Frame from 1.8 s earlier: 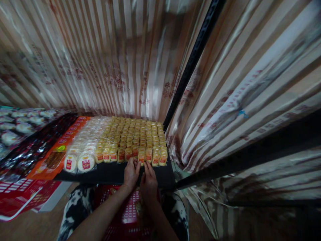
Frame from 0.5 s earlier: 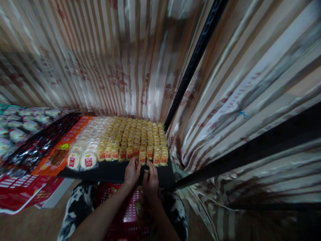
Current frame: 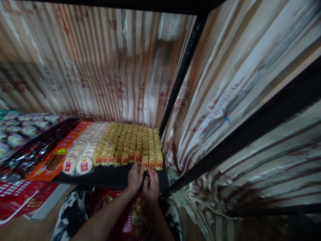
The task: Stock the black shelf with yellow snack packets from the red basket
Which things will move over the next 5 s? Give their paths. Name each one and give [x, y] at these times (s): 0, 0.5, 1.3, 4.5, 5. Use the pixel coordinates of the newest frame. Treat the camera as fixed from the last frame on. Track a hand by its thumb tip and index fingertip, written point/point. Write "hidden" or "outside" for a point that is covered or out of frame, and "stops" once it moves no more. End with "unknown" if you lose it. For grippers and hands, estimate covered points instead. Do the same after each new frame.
yellow snack packet: [145, 161] [145, 159] [145, 159] [137, 157] [137, 157]

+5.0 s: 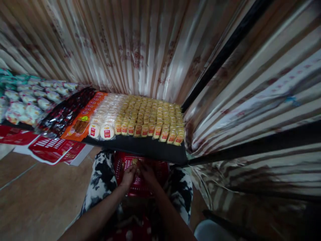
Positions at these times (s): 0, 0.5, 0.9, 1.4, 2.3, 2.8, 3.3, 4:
yellow snack packet: [136, 165] [143, 174] [144, 178] [147, 176] [148, 157] [156, 148] [155, 139] [159, 135]
left hand: [137, 166]/[138, 169] [134, 175]/[137, 163] [139, 178]/[139, 174] [142, 173]/[142, 176] [144, 164]/[143, 160] [154, 154]/[153, 147] [153, 141]/[152, 139] [156, 139]/[156, 134]
right hand: [139, 165]/[137, 163] [145, 174]/[144, 170] [152, 175]/[149, 173] [152, 175]/[152, 169] [151, 158]/[151, 152] [157, 149]/[160, 144] [160, 146]/[159, 140] [162, 146]/[159, 140]

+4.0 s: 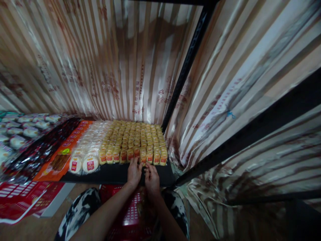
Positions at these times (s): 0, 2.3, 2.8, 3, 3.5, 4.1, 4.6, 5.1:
yellow snack packet: hidden hidden [134, 201] [130, 197] [134, 176] [133, 159] [136, 158] [137, 156]
left hand: [141, 163]/[140, 157] [133, 217]/[136, 209] [131, 213]/[134, 207] [129, 206]/[130, 200] [133, 183]/[131, 177] [132, 165]/[130, 161] [134, 163]/[133, 160] [136, 162]/[137, 161]
right hand: [147, 170]/[144, 162] [137, 205]/[133, 204] [133, 193]/[133, 189] [132, 188]/[133, 180] [133, 175]/[135, 169] [142, 167]/[139, 159] [144, 170]/[141, 160] [144, 170]/[141, 160]

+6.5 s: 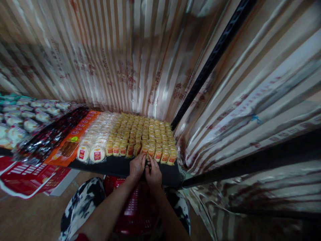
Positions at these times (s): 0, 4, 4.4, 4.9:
yellow snack packet: [144, 151] [137, 155] stops
yellow snack packet: hidden [130, 205] [128, 193] [134, 180]
left hand: [143, 157]/[145, 154] [124, 209]/[130, 196] [128, 199]/[130, 192] [131, 185]/[133, 179]
right hand: [148, 167]/[148, 155] [135, 193]/[130, 201] [135, 194]/[133, 192] [132, 186]/[135, 179]

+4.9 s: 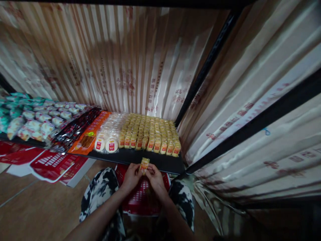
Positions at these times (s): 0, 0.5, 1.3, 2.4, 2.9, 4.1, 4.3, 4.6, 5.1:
yellow snack packet: [144, 165] [152, 156] [153, 157] [148, 152] [148, 150] [146, 146] stops
left hand: [142, 170]/[143, 166] [142, 155]/[143, 149] [146, 142]/[146, 137] [143, 149]/[144, 145] [145, 154]/[145, 149] [147, 152]/[148, 146] [146, 151]/[146, 144] stops
right hand: [144, 169]/[145, 165] [152, 158]/[154, 156] [155, 160]/[155, 156] [150, 155]/[150, 152] [150, 153]/[151, 150] [151, 155]/[150, 147] stops

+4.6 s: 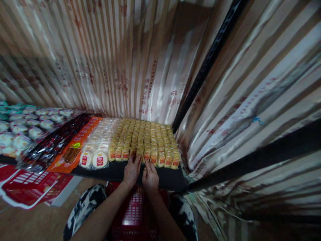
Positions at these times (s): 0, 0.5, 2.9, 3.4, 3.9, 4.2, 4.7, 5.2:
yellow snack packet: hidden hidden hidden hidden [142, 207] [143, 211] [141, 191] [146, 166]
left hand: [140, 162]/[140, 155] [139, 162]/[141, 154] [142, 218]/[146, 213] unknown
right hand: [147, 169]/[146, 158] [147, 169]/[147, 157] [136, 216]/[134, 207] unknown

